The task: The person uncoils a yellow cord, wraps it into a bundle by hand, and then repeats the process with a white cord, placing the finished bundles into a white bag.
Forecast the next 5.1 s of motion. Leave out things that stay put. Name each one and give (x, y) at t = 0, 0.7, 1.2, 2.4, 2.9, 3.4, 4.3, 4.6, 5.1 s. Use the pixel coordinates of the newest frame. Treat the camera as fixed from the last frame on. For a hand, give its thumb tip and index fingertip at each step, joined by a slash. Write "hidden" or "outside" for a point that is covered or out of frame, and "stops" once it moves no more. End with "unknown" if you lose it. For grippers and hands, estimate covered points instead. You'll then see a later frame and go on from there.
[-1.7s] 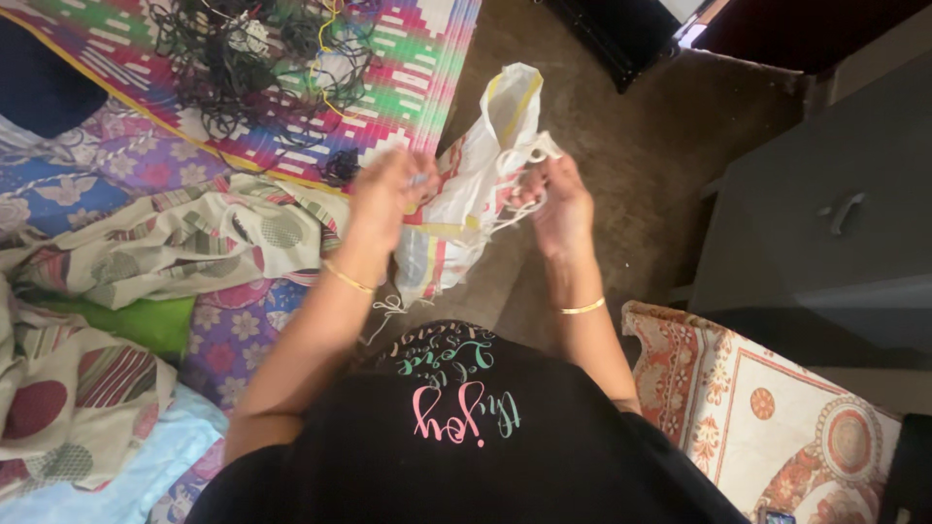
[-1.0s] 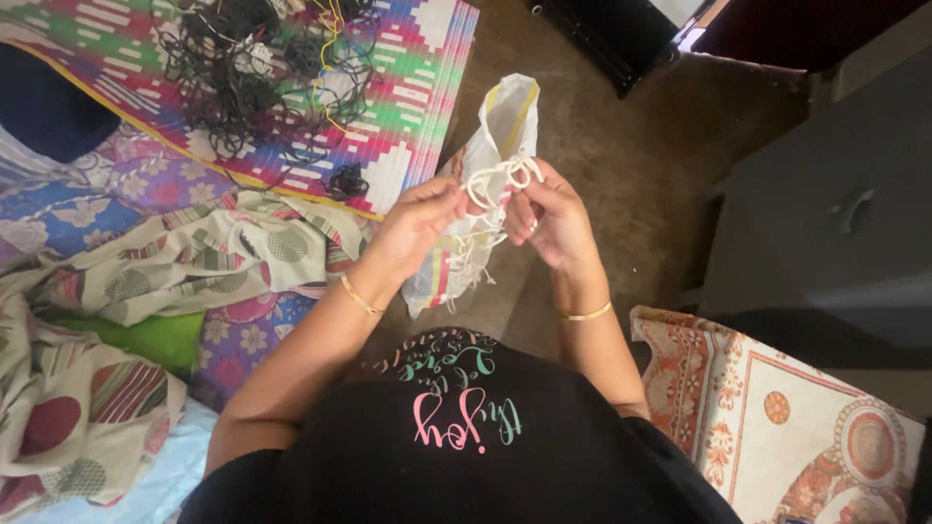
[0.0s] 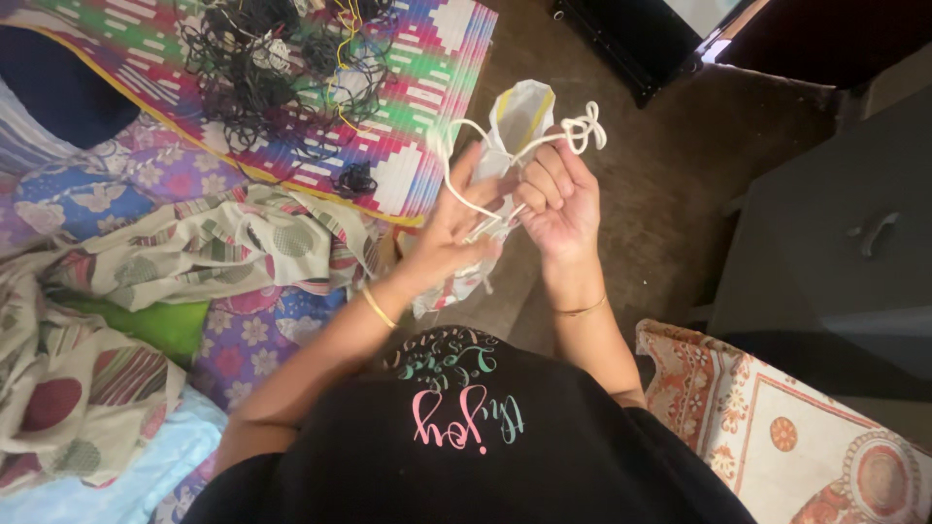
white cord: (510, 163) (475, 182) (450, 209) (490, 222) (518, 215) (523, 219) (459, 229) (454, 234) (433, 218)
left hand: (494, 250)/(473, 156) (402, 169)/(415, 165) (214, 184)/(209, 201) (133, 250)/(104, 242) (500, 281)/(499, 212) (505, 234)/(498, 218) (442, 215)/(441, 203) (437, 229)/(442, 228) (431, 221)/(415, 217)
right hand: (567, 141)/(568, 153) (503, 189)/(484, 207) (615, 179)/(633, 185) (738, 114)/(745, 148) (562, 98)/(586, 134) (586, 127)/(601, 161) (468, 216)/(468, 207) (464, 218)/(462, 212) (445, 211)/(435, 191)

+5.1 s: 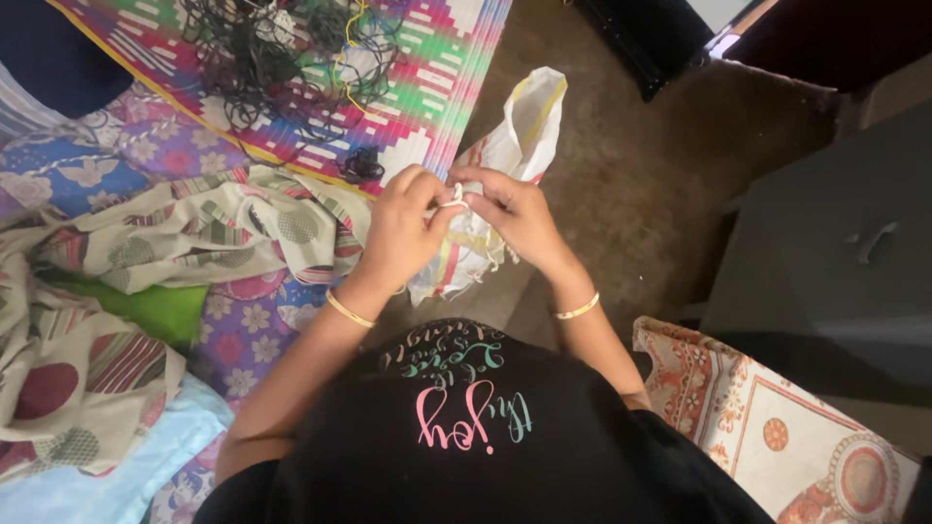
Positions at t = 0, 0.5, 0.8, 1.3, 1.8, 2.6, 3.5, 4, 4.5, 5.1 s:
white cord: (457, 208) (449, 194) (450, 195) (466, 204) (480, 204) (482, 235) (486, 217) (479, 193) (393, 166) (482, 193)
left hand: (456, 211)/(439, 206) (440, 189)/(429, 182) (443, 183)/(445, 176) (458, 208)/(461, 190) (480, 228)/(479, 201) (433, 234)/(439, 248) (456, 243)/(463, 254) (334, 167)/(320, 159) (174, 107)/(157, 113) (485, 198)/(461, 196)
right hand: (470, 201)/(460, 180) (466, 193)/(453, 194) (461, 204)/(456, 197) (468, 214)/(469, 202) (486, 188)/(474, 186) (555, 151)/(558, 141) (525, 170)/(465, 194) (611, 158)/(627, 176) (538, 216)/(539, 207) (487, 195)/(482, 165)

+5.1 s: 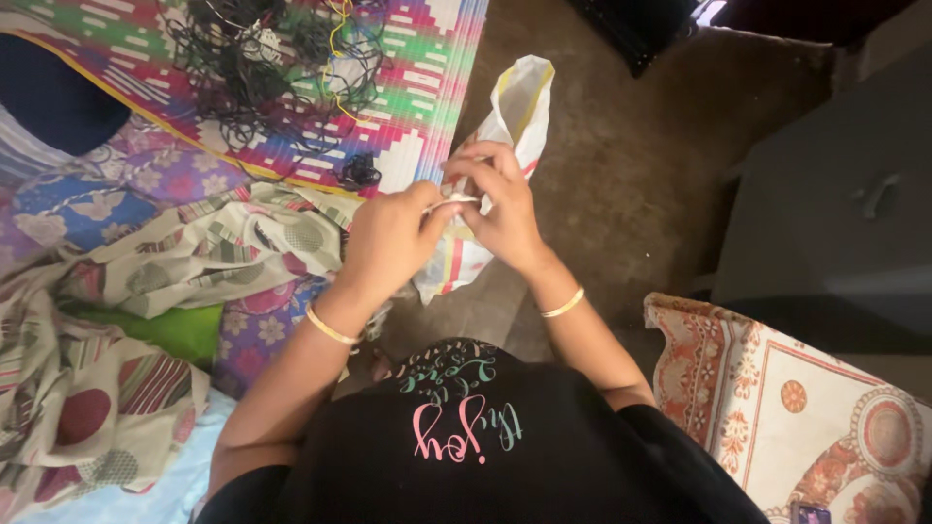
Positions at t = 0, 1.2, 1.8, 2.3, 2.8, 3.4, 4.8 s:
white cord: (454, 204) (316, 238) (285, 230) (396, 205) (399, 188) (348, 243) (457, 179)
left hand: (457, 208)/(434, 209) (140, 154)/(163, 178) (23, 222)/(45, 244) (366, 198)/(348, 163) (329, 176)/(297, 217) (140, 162)/(157, 210) (413, 153)/(416, 157)
right hand: (461, 205)/(450, 176) (450, 325)/(431, 296) (516, 236)/(510, 232) (434, 206)/(448, 205) (479, 193)/(492, 189) (485, 321)/(481, 302) (531, 196)/(517, 197)

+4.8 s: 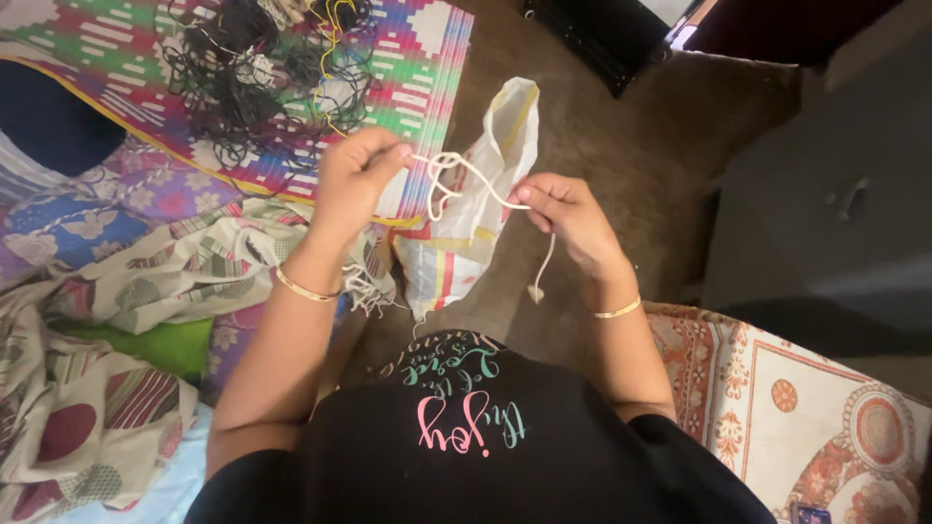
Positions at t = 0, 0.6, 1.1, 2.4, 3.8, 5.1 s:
white cord: (449, 178) (451, 183) (437, 168) (363, 185) (491, 234) (449, 264)
left hand: (406, 153)/(409, 157) (433, 179)/(428, 176) (375, 153)/(365, 171) (261, 152)/(236, 174) (466, 242)/(469, 260) (441, 260)/(431, 251)
right hand: (519, 193)/(506, 195) (490, 183)/(479, 175) (521, 177)/(507, 170) (479, 219)/(489, 227) (524, 200)/(506, 206) (467, 267)/(469, 280)

